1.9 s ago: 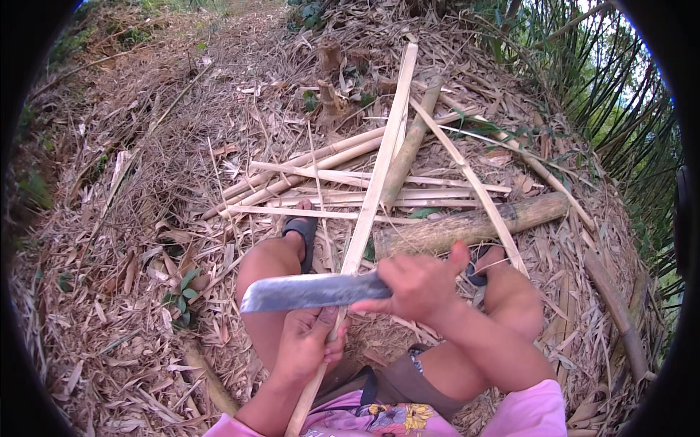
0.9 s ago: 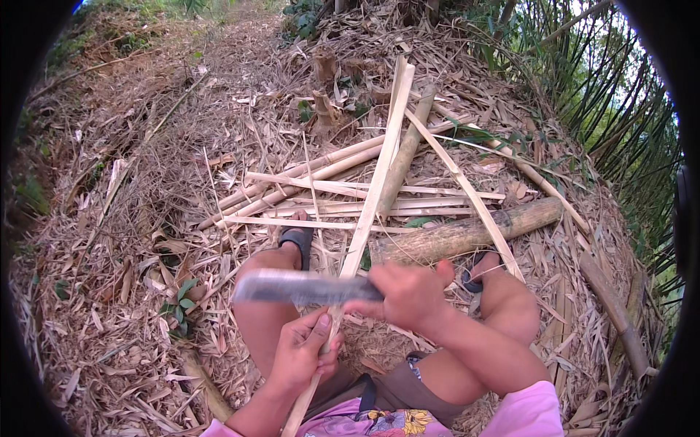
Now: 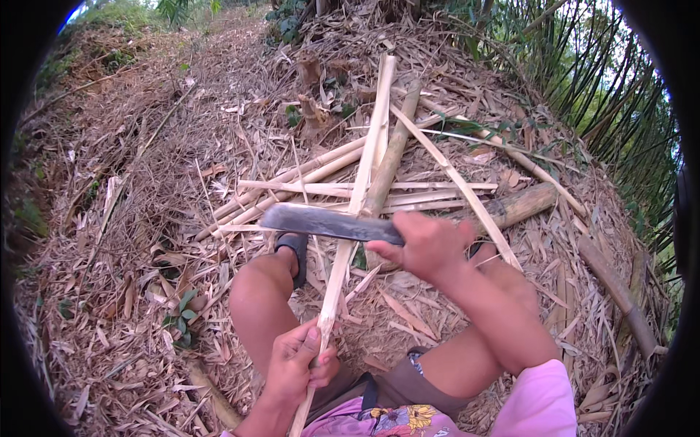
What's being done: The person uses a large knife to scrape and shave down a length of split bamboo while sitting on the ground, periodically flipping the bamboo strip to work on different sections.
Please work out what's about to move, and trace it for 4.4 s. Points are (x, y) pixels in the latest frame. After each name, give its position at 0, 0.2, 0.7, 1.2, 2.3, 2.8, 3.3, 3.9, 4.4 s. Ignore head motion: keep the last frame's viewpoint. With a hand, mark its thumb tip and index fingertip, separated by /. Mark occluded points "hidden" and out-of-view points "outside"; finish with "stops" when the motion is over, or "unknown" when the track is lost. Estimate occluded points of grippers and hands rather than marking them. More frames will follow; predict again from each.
large knife with reddish handle: (364, 228) (362, 234) (356, 253) (411, 176) (421, 182) (396, 197) (358, 220) (379, 205) (368, 209)
long flat split bamboo strip: (343, 253) (345, 253) (347, 248) (351, 262) (360, 304) (317, 291) (368, 196) (355, 204) (369, 208)
left hand: (316, 324)/(339, 325) (317, 332)/(338, 330) (312, 338)/(335, 336) (309, 360)/(323, 349) (304, 396)/(316, 396) (293, 352)/(305, 349) (354, 225)/(361, 234) (341, 233)/(358, 248) (357, 241)/(369, 258)
right hand: (366, 252)/(403, 244) (368, 250)/(405, 241) (366, 248)/(402, 233) (408, 190)/(437, 189) (421, 187)/(436, 191) (452, 145)/(457, 177) (362, 236)/(401, 224) (383, 225)/(420, 202) (375, 226)/(413, 202)

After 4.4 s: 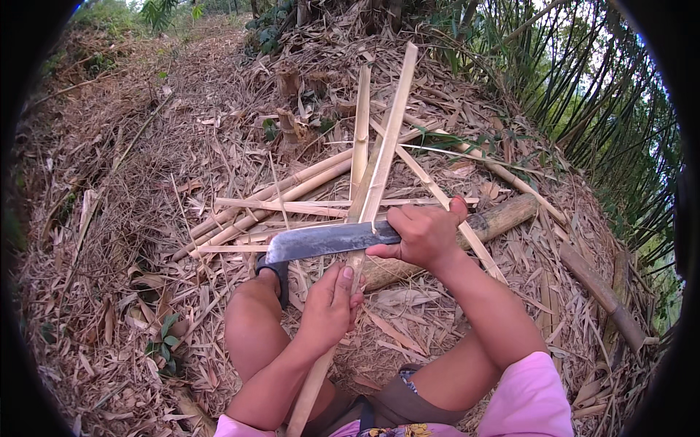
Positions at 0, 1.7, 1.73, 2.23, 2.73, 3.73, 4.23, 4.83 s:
large knife with reddish handle: (361, 235) (450, 164) (450, 167) (412, 195) (402, 215) (369, 271) (388, 205) (391, 230)
long flat split bamboo strip: (362, 235) (364, 286) (367, 288) (351, 284) (333, 284) (352, 264) (334, 274) (358, 279)
left hand: (351, 270)/(363, 286) (310, 386)/(320, 398) (311, 385)/(321, 397) (297, 397)/(307, 408) (302, 364)/(315, 374) (333, 333)/(349, 346) (316, 314)/(343, 319) (344, 338)/(348, 318)
right hand: (369, 253)/(406, 227) (447, 171)/(461, 187) (446, 175)/(459, 190) (425, 193)/(438, 197) (462, 190)/(463, 214) (381, 281)/(411, 264) (395, 220)/(391, 256) (369, 250)/(376, 260)

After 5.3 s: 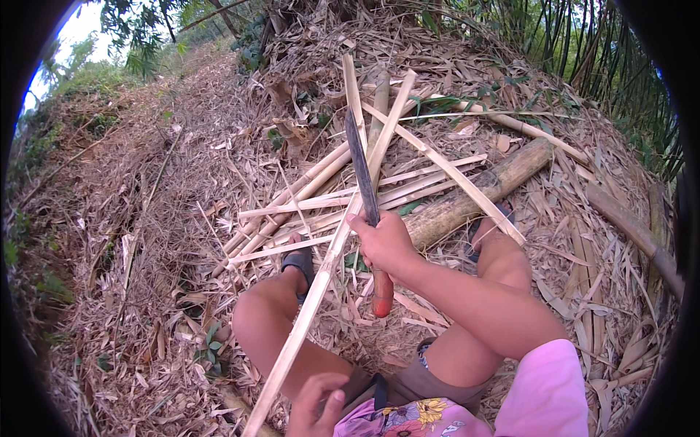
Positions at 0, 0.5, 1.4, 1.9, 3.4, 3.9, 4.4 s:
large knife with reddish handle: (370, 203) (376, 182) (362, 198) (335, 233) (358, 248) (368, 237) (368, 236)
long flat split bamboo strip: (341, 235) (339, 209) (275, 245) (294, 279) (217, 146) (236, 151) (228, 141)
left hand: (346, 399)/(349, 388) (296, 311)/(276, 294) (46, 119)/(100, 106) (69, 381)/(65, 266) (219, 130)/(242, 137) (238, 131)/(257, 136) (239, 124)/(259, 131)
right hand: (351, 218)/(358, 232) (348, 198)/(353, 205) (327, 266)/(329, 217) (332, 281)/(341, 264) (360, 270)/(355, 250) (374, 266)/(368, 255) (377, 269)/(368, 257)

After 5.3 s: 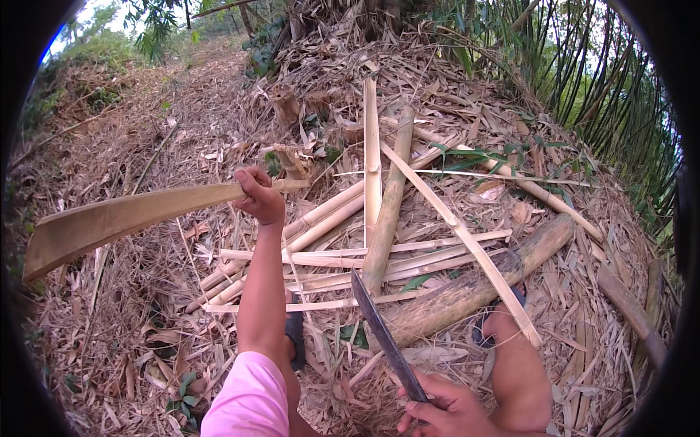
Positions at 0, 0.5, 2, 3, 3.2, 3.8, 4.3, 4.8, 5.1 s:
large knife with reddish handle: (399, 366) (392, 366) (266, 210) (276, 208) (263, 208) (261, 211) (272, 209) (262, 223) (258, 226)
long flat split bamboo strip: (219, 193) (210, 185) (181, 216) (187, 216) (178, 220) (169, 227) (179, 218) (177, 225) (175, 226)
left hand: (238, 168)/(263, 183) (231, 160)/(248, 165) (143, 211)/(176, 221) (149, 207)/(185, 215) (141, 216)/(175, 218) (134, 220)/(167, 223) (142, 212)/(173, 215) (137, 221)/(169, 221) (139, 220)/(170, 222)
right hand: (406, 406)/(396, 384) (401, 403)/(391, 379) (270, 224)/(275, 222) (276, 221)/(279, 222) (267, 224)/(271, 220) (264, 225)/(269, 226) (272, 228)/(278, 228) stops

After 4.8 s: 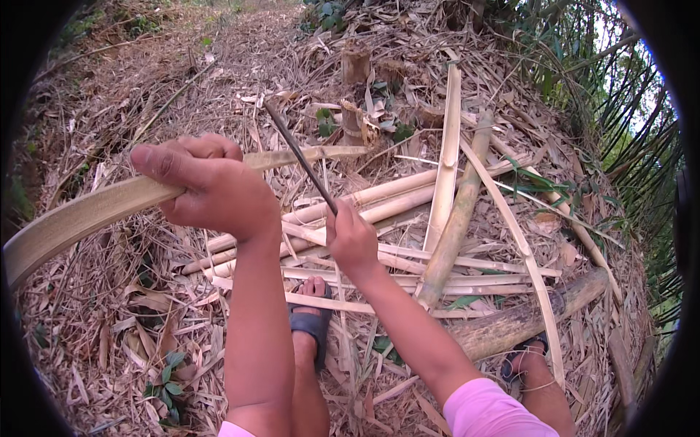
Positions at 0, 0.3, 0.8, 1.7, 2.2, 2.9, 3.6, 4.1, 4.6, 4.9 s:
large knife with reddish handle: (323, 191) (314, 193) (347, 177) (457, 214) (551, 344) (587, 390) (459, 411) (478, 380) (474, 372) (494, 345)
long flat split bamboo strip: (213, 172) (209, 173) (206, 174) (300, 301) (424, 436) (643, 332) (496, 403) (475, 416) (470, 409) (474, 405)
left hand: (133, 150)/(198, 162) (136, 149)/(199, 164) (129, 156)/(183, 169) unknown
right hand: (331, 205)/(338, 205) (329, 205)/(336, 202) (349, 192)/(357, 197) (434, 245)/(427, 276) (515, 366)/(512, 380) outside (479, 423)/(507, 404) (490, 405)/(523, 371) (498, 384)/(522, 359) (521, 354)/(535, 334)

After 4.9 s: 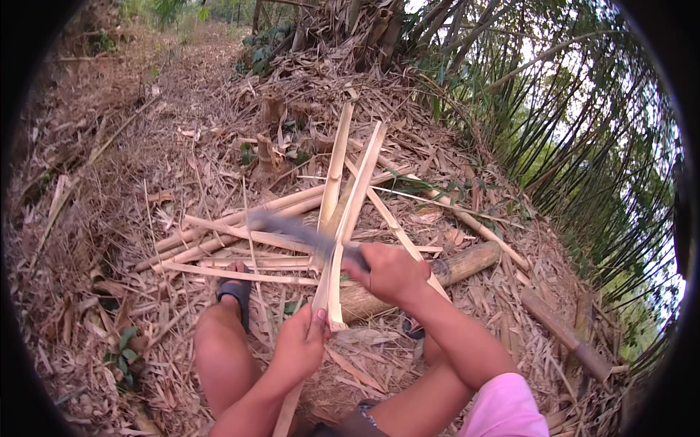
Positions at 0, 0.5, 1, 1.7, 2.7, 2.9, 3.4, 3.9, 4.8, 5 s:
large knife with reddish handle: (337, 249) (419, 185) (460, 204) (312, 300) (326, 281) (326, 288) (341, 249) (374, 213) (355, 262) (354, 246)
long flat split bamboo strip: (326, 279) (344, 284) (348, 280) (318, 270) (323, 267) (325, 270) (326, 277) (323, 274) (326, 272) (333, 279)
left hand: (322, 311)/(328, 324) (326, 325)/(329, 336) (329, 326)/(335, 336) (308, 302)/(319, 314) (315, 307)/(323, 321) (318, 310)/(327, 324) (327, 305)/(334, 320) (317, 312)/(323, 326) (322, 310)/(327, 325) (326, 315)/(329, 328)
right hand: (355, 249)/(373, 248) (406, 198)/(414, 226) (460, 206)/(456, 227) (329, 313)/(348, 288) (336, 294)/(361, 275) (341, 293)/(369, 275) (349, 275)/(380, 267) (372, 243)/(392, 240) (370, 265)/(395, 257) (353, 276)/(379, 264)

